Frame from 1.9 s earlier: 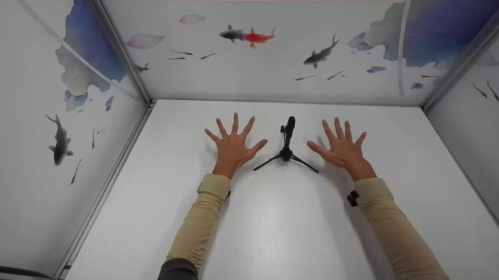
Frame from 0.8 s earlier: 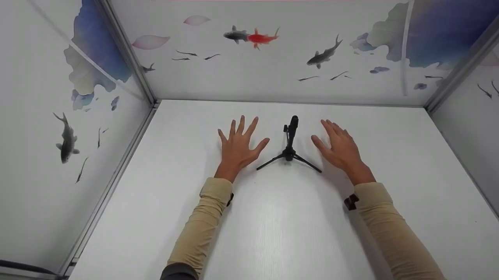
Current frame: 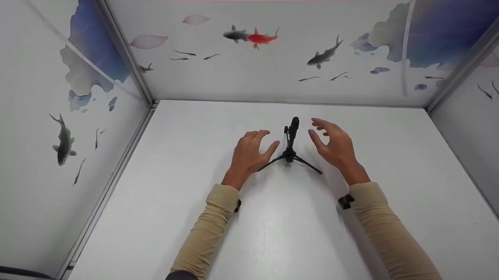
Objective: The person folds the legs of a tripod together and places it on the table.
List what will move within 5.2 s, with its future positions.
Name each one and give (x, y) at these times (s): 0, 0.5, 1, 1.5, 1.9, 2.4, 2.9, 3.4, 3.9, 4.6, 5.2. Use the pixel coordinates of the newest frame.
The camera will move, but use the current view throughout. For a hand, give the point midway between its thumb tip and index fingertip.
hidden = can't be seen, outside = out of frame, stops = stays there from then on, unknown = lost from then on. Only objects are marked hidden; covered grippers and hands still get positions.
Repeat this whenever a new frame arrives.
left hand: (277, 140) (281, 152) (286, 156) (286, 154) (287, 154) (288, 154) (289, 156) (289, 156) stops
right hand: (314, 128) (305, 129) (299, 129) stops

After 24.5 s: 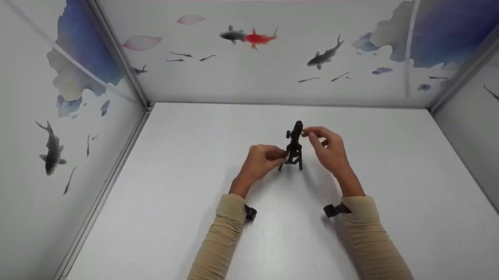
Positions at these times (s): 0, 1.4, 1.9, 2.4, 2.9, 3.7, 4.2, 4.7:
right hand: (309, 134) (299, 160) (300, 162) (300, 161) (299, 162) (303, 165) stops

